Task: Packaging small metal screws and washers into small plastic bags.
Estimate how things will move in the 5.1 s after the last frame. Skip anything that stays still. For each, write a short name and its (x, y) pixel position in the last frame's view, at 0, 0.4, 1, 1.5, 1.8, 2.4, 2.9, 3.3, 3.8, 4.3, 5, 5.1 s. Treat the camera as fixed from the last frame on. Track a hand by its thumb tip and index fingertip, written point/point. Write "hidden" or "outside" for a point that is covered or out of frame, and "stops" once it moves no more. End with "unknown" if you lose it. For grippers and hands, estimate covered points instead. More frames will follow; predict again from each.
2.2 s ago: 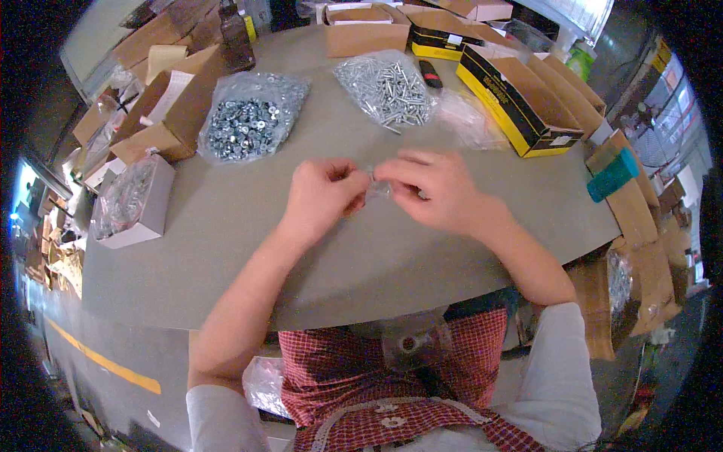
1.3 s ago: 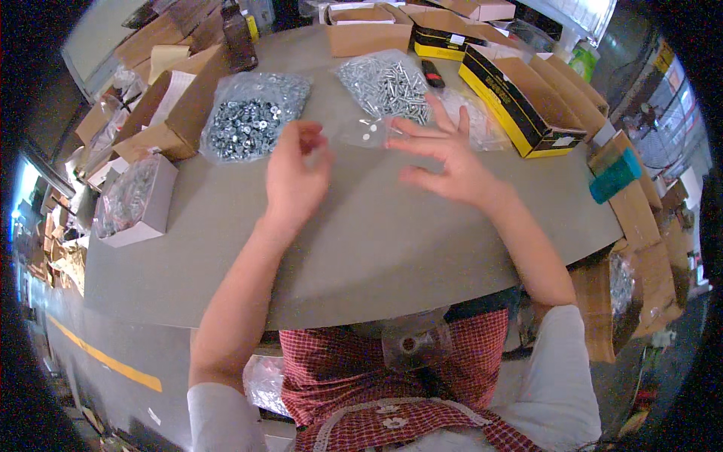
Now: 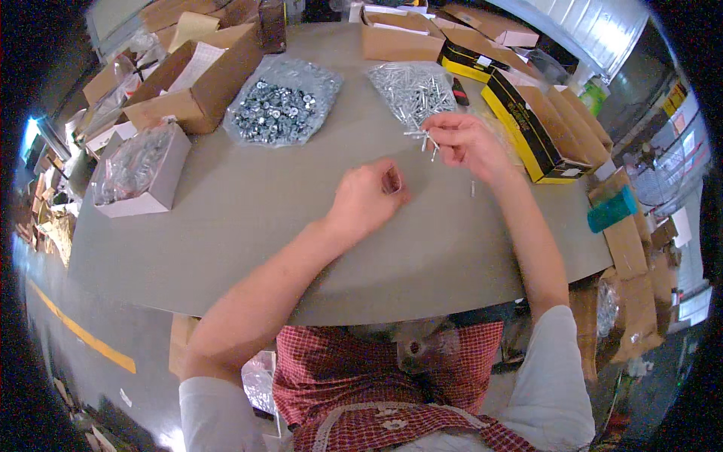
small clear zip bag: (391, 181) (395, 186) (392, 185) (389, 178) (382, 169) (378, 175) (424, 202) (433, 205) (436, 206) (432, 209) (434, 213) (427, 210)
bunch of silver screws: (428, 140) (405, 178) (403, 179) (391, 177) (381, 170) (378, 177) hidden hidden hidden hidden hidden hidden
handful of metal flange nuts: hidden hidden hidden hidden hidden hidden hidden hidden (316, 131) (356, 160) (376, 156) (379, 155)
left hand: (405, 196)/(393, 187) (412, 200)/(401, 187) (417, 201)/(409, 190) (417, 188)/(407, 176) (410, 185)/(396, 182) (375, 124)/(410, 141) (434, 217)/(435, 205) (444, 216)/(449, 193) (444, 226)/(442, 213) (444, 225)/(439, 215) stops
right hand: (434, 132)/(425, 131) (412, 167)/(403, 167) (411, 163)/(393, 153) (407, 175)/(403, 166) (422, 143)/(426, 140) (439, 127)/(431, 128) (313, 126)/(311, 127) (281, 140)/(274, 110) (297, 117)/(292, 122) (343, 134)/(336, 150) (336, 177)/(346, 171) (352, 152)/(356, 152)

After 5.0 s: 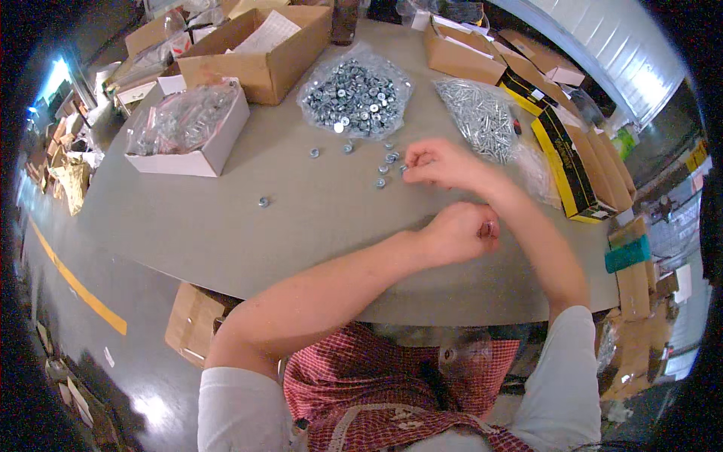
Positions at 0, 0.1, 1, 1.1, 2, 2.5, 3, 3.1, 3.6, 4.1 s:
small clear zip bag: (488, 231) (483, 227) (481, 240) (475, 218) (457, 210) (472, 209) (472, 196) (470, 200) (473, 215) hidden
handful of metal flange nuts: (448, 167) (451, 167) (490, 182) (493, 183) (488, 188) (462, 209) (471, 203) (470, 203) (472, 219) hidden
left hand: (494, 245)/(490, 234) (493, 245)/(488, 234) (492, 259)/(489, 251) (492, 238)/(488, 234) (474, 223)/(468, 207) (485, 223)/(481, 206) (466, 187)/(461, 185) (466, 185)/(463, 184) (473, 191)/(469, 191) (468, 206)/(465, 211)
right hand: (404, 179)/(413, 175) (426, 158)/(428, 159) (467, 180)/(474, 187) (473, 190)/(477, 193) (518, 159)/(486, 154) (505, 208)/(496, 197) (486, 196)/(491, 189) (484, 194)/(488, 187) (479, 206)/(477, 208) (620, 302)/(614, 304)

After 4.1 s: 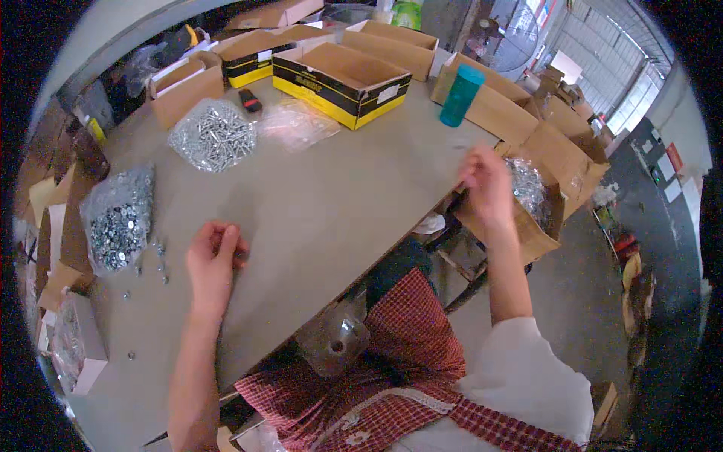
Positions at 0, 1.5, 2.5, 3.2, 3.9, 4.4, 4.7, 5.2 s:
left hand: (233, 229)/(237, 233) (222, 220)/(230, 223) (246, 220)/(251, 225) (239, 217)/(234, 219) (230, 227)/(233, 224) (224, 231)/(224, 224) (222, 231)/(223, 228) (228, 233)/(228, 229)
right hand: (481, 149)/(476, 156) (242, 211)/(243, 206) (262, 234)/(263, 223) (252, 229)/(244, 206) (240, 225)/(237, 220) (238, 229)/(235, 222) (239, 237)/(234, 224) (239, 228)/(235, 220)

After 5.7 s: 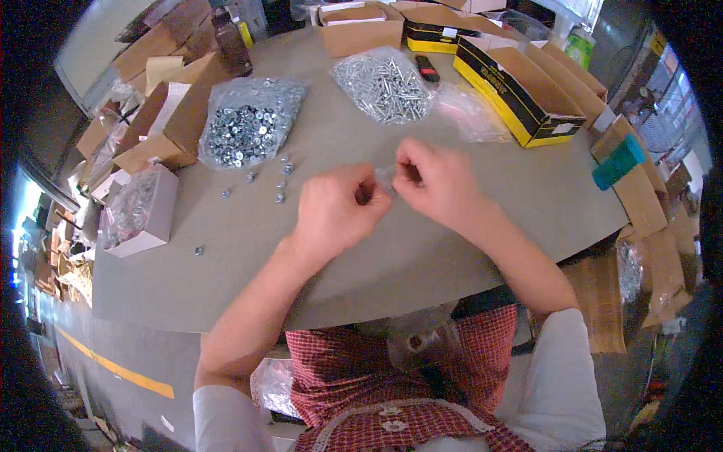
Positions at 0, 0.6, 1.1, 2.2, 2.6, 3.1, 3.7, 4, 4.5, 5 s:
small clear zip bag: (383, 181) (379, 168) (373, 136) (371, 187) (378, 185) (366, 180) (363, 173) (360, 174) (333, 153) (349, 163)
bunch of silver screws: hidden hidden hidden hidden hidden (413, 104) (384, 121) (356, 163) (352, 164) (349, 164)
left hand: (376, 193)/(367, 191) (359, 152)/(368, 161) (334, 146)/(325, 134) (386, 195)/(371, 192) (388, 191)/(374, 186) (385, 188)/(368, 185) (382, 183)/(365, 180) (386, 183)/(377, 173) (369, 155)/(362, 157) (373, 168)/(361, 168)
right hand: (399, 177)/(402, 163) (404, 170)/(407, 161) (411, 177)/(391, 153) (406, 115)/(422, 112) (389, 118)/(408, 113) (414, 98)/(409, 97) (389, 122)/(380, 121) (368, 164)/(353, 162) (418, 139)/(417, 132) (361, 138)/(356, 130)

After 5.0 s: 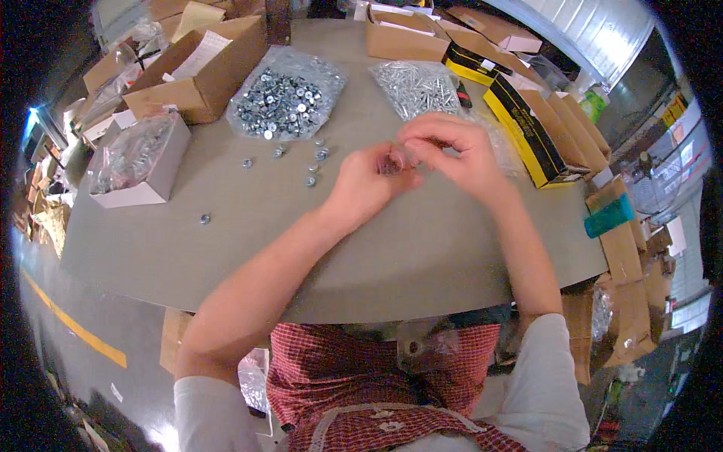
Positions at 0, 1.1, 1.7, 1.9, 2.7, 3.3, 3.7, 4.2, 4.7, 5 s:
small clear zip bag: (391, 164) hidden (238, 95) (226, 93) (302, 104) (360, 143) (394, 169) (400, 183) (398, 182) (407, 181)
bunch of silver screws: (390, 165) hidden (237, 94) (225, 92) hidden hidden hidden (396, 200) (391, 191) (401, 193)
handful of metal flange nuts: (317, 160) (318, 164) (290, 150) (261, 153) (368, 157) (360, 194) (406, 151) (409, 171) (411, 186) (417, 186)
left hand: (414, 175)/(400, 172) (295, 58)/(291, 73) (220, 59)/(227, 58) (208, 58)/(215, 62) (310, 74)/(304, 86) (343, 98)/(338, 103) (415, 191)/(414, 173) (412, 188)/(411, 184) (393, 161)/(390, 165) (400, 159)/(396, 161)
right hand: (418, 144)/(413, 135) (346, 163)/(327, 147) (298, 159)/(292, 150) (260, 160)/(254, 152) (379, 161)/(369, 151) (379, 183)/(367, 175) (412, 161)/(402, 141) (418, 170)/(415, 164) (408, 166)/(407, 165) (422, 170)/(422, 175)

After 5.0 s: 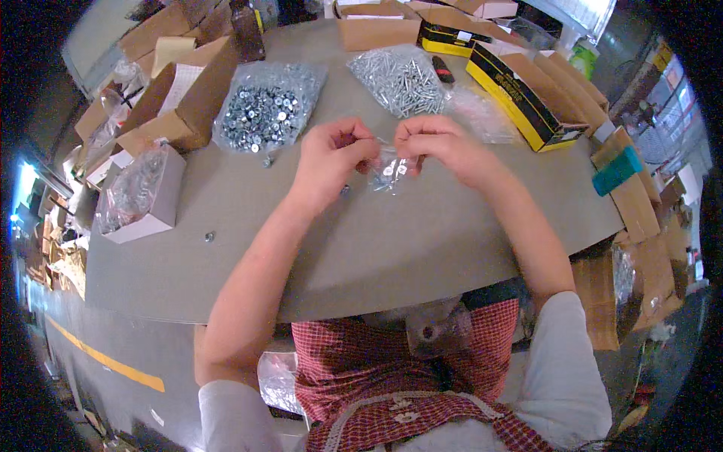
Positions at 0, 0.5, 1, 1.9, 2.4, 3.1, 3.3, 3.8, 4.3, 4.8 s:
small clear zip bag: (389, 167) (598, 191) hidden hidden hidden hidden hidden hidden hidden hidden
small clear zip bag: hidden hidden hidden (375, 118) (396, 135) (388, 193) (388, 192) (398, 184) (391, 172) (401, 174)
left hand: (378, 147)/(375, 150) (388, 174)/(386, 184) (383, 167)/(380, 171) (374, 138)/(382, 139) (383, 150)/(389, 157) (386, 167)/(382, 165) (386, 167)/(381, 164) (397, 166)/(383, 170) (389, 170)/(387, 175) (395, 166)/(391, 168)
right hand: (400, 153)/(403, 158) (616, 210)/(610, 204) (494, 131)/(502, 126) (416, 150)/(407, 163) (490, 109)/(499, 111) (415, 185)/(410, 187) (409, 189)/(411, 195) (404, 192)/(413, 188) (396, 186)/(406, 172) (404, 173)/(402, 172)

